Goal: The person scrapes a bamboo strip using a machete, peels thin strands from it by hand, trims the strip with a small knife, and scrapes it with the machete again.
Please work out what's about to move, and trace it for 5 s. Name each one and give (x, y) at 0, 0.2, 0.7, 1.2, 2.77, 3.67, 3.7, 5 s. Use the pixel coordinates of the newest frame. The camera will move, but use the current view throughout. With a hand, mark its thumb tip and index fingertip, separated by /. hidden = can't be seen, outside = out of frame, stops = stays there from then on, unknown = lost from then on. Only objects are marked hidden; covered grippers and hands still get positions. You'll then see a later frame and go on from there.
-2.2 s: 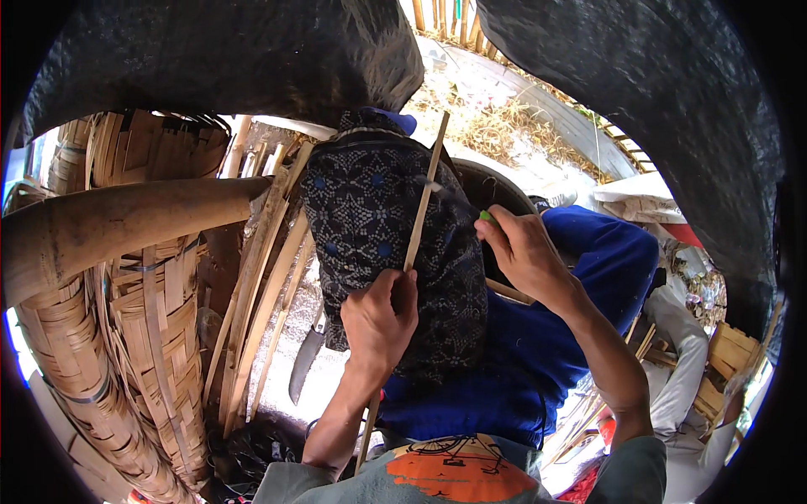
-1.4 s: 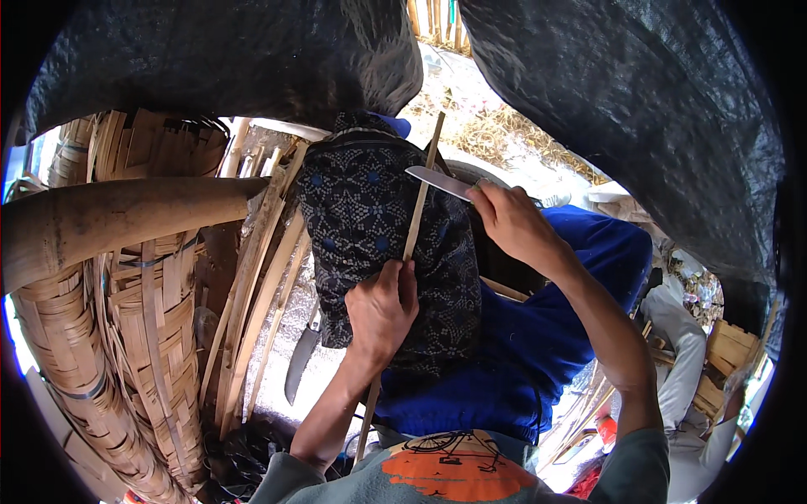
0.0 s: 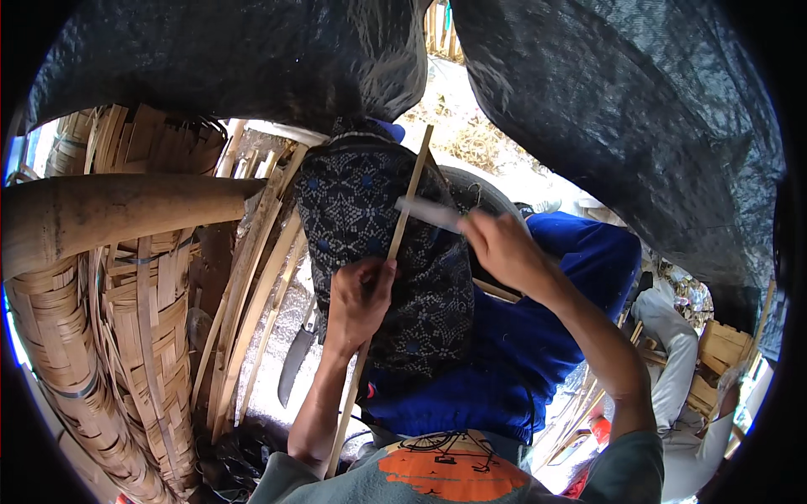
long thin bamboo strip: (390, 262) (380, 260) (390, 256) (409, 252) (398, 269) (366, 274) (367, 273) (368, 300)
small green-handled knife: (446, 219) (462, 205) (493, 168) hidden (293, 294) stops
machete: (299, 353) (299, 353) (299, 353) (299, 353) (385, 236) (468, 222) (469, 219) (418, 241)
left hand: (392, 262)/(390, 277) (385, 258)/(389, 276) (390, 255)/(391, 271) (410, 270)/(401, 261) (398, 276)/(397, 280) (388, 244)/(383, 261) (388, 240)/(383, 256) (366, 263)/(372, 289)
right hand: (468, 217)/(479, 222) (471, 219)/(476, 212) (502, 188)/(493, 163) (311, 285)/(303, 283) (481, 314)/(494, 284) (482, 305)/(500, 288) (481, 303)/(500, 285) (478, 310)/(487, 294)

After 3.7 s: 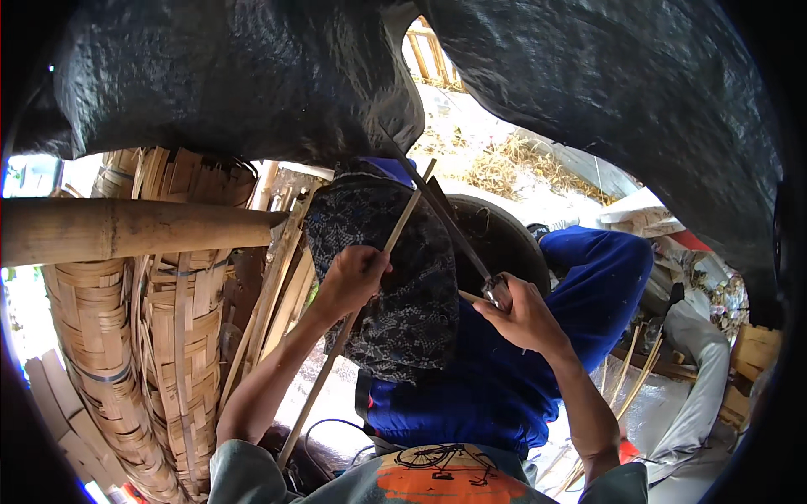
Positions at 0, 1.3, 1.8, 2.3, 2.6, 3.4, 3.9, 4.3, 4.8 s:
long thin bamboo strip: (368, 285) (364, 307) (365, 305) (361, 295) (332, 320) (299, 331) (293, 315) (308, 248) (305, 176)
machete: (449, 227) (404, 250) (405, 248) (434, 168) (410, 178) (408, 171) (418, 174) (447, 176) (459, 174)
left hand: (385, 254)/(384, 270) (362, 274)/(367, 297) (361, 276)/(377, 292) (398, 252)/(397, 273) (398, 270)/(392, 289) (317, 395)/(310, 371) (150, 431)/(154, 266) (149, 246)/(207, 311) (208, 141)/(227, 191)
right hand: (477, 310)/(496, 293) (468, 315)/(483, 302) (480, 311)/(499, 314) (427, 244)/(439, 208) (418, 255)/(430, 243) (408, 241)/(432, 247) (417, 230)/(444, 232) (455, 228)/(468, 234) (462, 242)/(479, 253)

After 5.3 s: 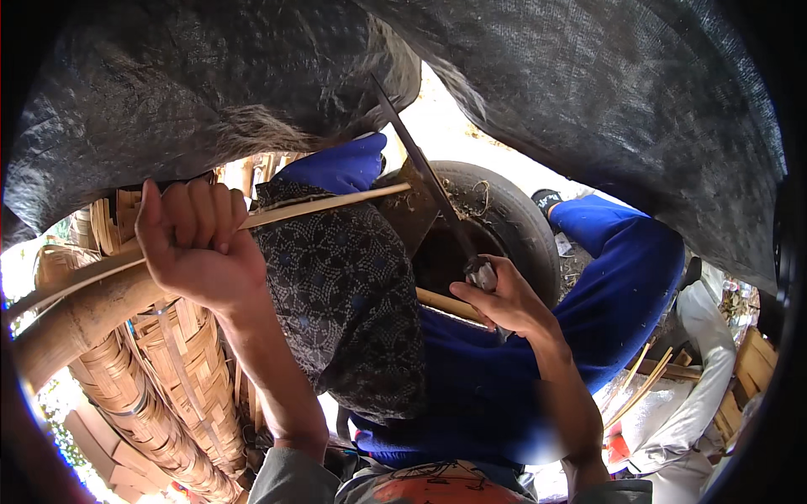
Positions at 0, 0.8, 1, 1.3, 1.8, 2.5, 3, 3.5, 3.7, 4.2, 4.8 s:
long thin bamboo strip: (214, 231) (236, 222) (238, 215) (236, 198) (246, 211) (248, 213) (265, 222) (265, 212) (268, 211) (257, 214) (288, 232)
machete: (435, 189) (408, 224) (410, 225) (412, 223) (409, 225) (408, 205) (417, 201) (413, 187) (415, 204) (423, 160) (440, 170)
left hand: (141, 190)/(178, 247) (158, 198)/(202, 244) (146, 202)/(193, 238) (244, 159)/(271, 205) (274, 169)/(298, 208) (308, 168)/(311, 203) (343, 179)/(329, 206) (322, 177)/(314, 208) (322, 178)/(316, 207) (335, 189)/(340, 183) (362, 175)/(342, 199)
right hand: (452, 288)/(473, 294) (445, 314)/(459, 311) (448, 318)/(463, 315) (450, 317)/(464, 314) (456, 320)/(463, 314) (455, 303)/(463, 295) (470, 294)/(477, 285) (464, 274)/(475, 271) (464, 283)/(469, 280) (467, 268)/(476, 262) (479, 281)/(490, 279)

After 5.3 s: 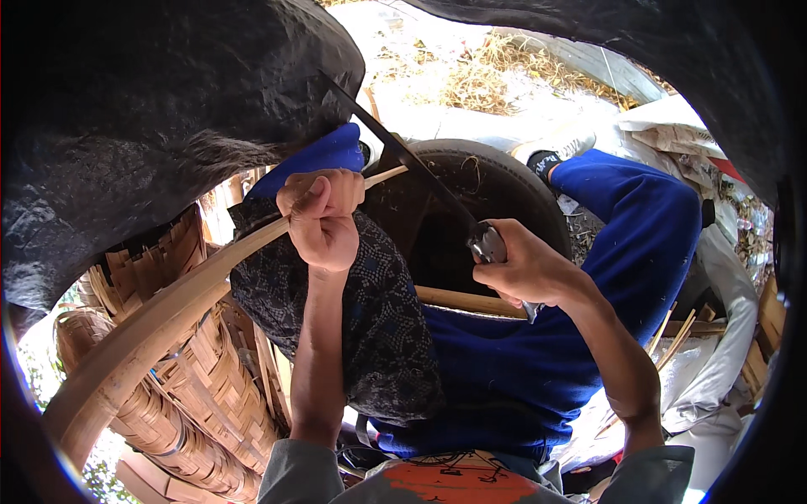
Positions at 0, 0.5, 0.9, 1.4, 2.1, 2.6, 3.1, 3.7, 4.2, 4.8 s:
long thin bamboo strip: (252, 243) (247, 239) (248, 238) (253, 238) (232, 229) (226, 216) (231, 220) (219, 214) (219, 217) (219, 258)
machete: (414, 164) (412, 163) (430, 176) (416, 168) (409, 174) (417, 203) (420, 179) (432, 182) (430, 180) (419, 156)
left hand: (306, 183)/(311, 218) (309, 188)/(308, 219) (319, 184)/(312, 212) (333, 186)/(322, 211) (318, 181)/(310, 206) (309, 175)/(309, 204) (302, 167)/(306, 198) (307, 168)/(306, 197) (292, 167)/(298, 197) (279, 190)/(301, 215)
right hand: (478, 275)/(489, 270) (490, 275)/(498, 267) (490, 275)/(505, 265) (482, 257)/(496, 251) (475, 263)/(479, 256) (469, 264)/(474, 256) (464, 251)/(467, 243) (474, 248)/(472, 232) (470, 243)/(472, 229) (466, 239)/(470, 228)

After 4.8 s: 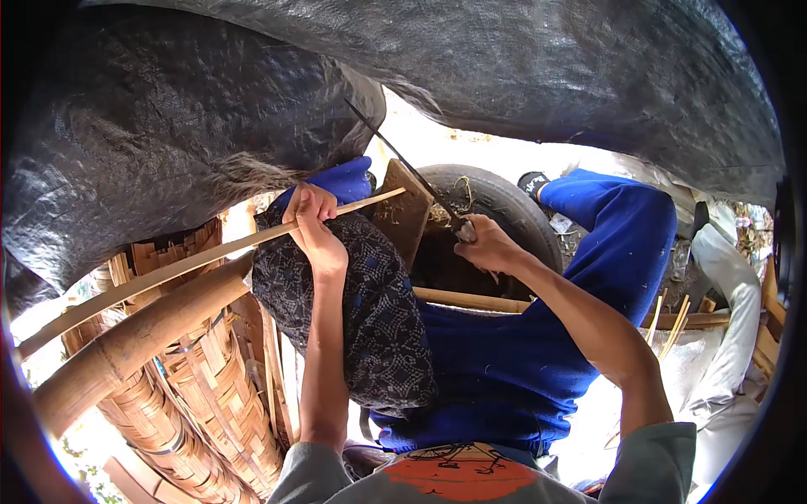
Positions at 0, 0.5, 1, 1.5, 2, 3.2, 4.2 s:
long thin bamboo strip: (246, 242) (213, 213) (219, 227) (222, 223) (246, 227) (228, 187) (230, 188)
machete: (416, 176) (419, 194) (421, 173) (417, 172) (407, 186) (406, 192) (387, 150)
left hand: (301, 190)/(317, 214) (236, 182)/(260, 210) (254, 208)/(292, 226) (263, 190)/(276, 231) (276, 190)/(283, 232) (238, 144)/(263, 188) (240, 142)/(263, 184)
right hand: (459, 247)/(463, 239) (453, 254)/(460, 243) (458, 240)/(466, 232) (458, 242)/(467, 237) (457, 262)/(462, 255) (434, 260)/(441, 256) (426, 255)/(430, 251)

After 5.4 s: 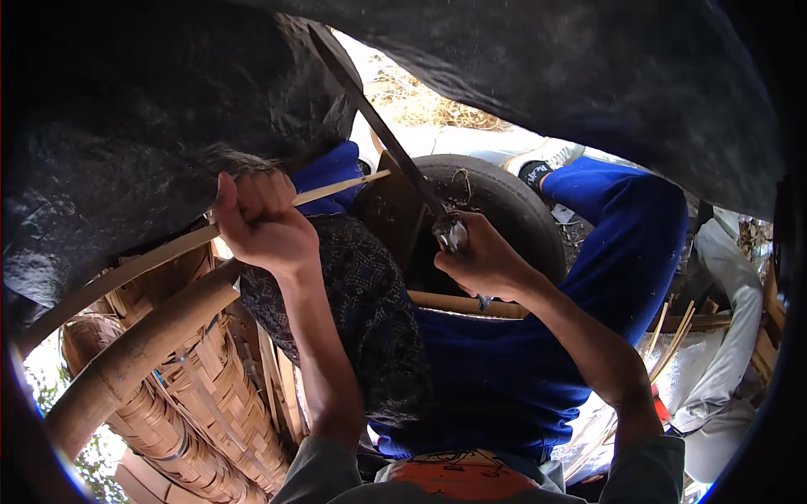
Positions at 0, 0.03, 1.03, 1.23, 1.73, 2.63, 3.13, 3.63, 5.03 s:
long thin bamboo strip: (208, 233) (207, 233) (200, 243) (189, 237) (199, 242) (199, 238) (204, 228) (197, 219) (196, 203)
machete: (391, 145) (386, 146) (384, 190) (362, 176) (394, 186) (381, 188) (369, 146) (373, 163) (394, 157)
left hand: (212, 180)/(243, 225) (213, 180)/(244, 225) (222, 187)/(253, 226) (220, 182)/(254, 219) (216, 190)/(249, 227) (212, 187)/(246, 224) (211, 179)/(243, 219) (213, 162)/(241, 207) (204, 155)/(234, 197)
right hand: (443, 259)/(442, 251) (441, 261)/(440, 253) (434, 278)/(440, 272) (431, 277)/(431, 268) (424, 277)/(431, 270) (417, 261)/(417, 255) (416, 253)/(419, 252) (428, 253)/(431, 243) (434, 240)/(437, 227)

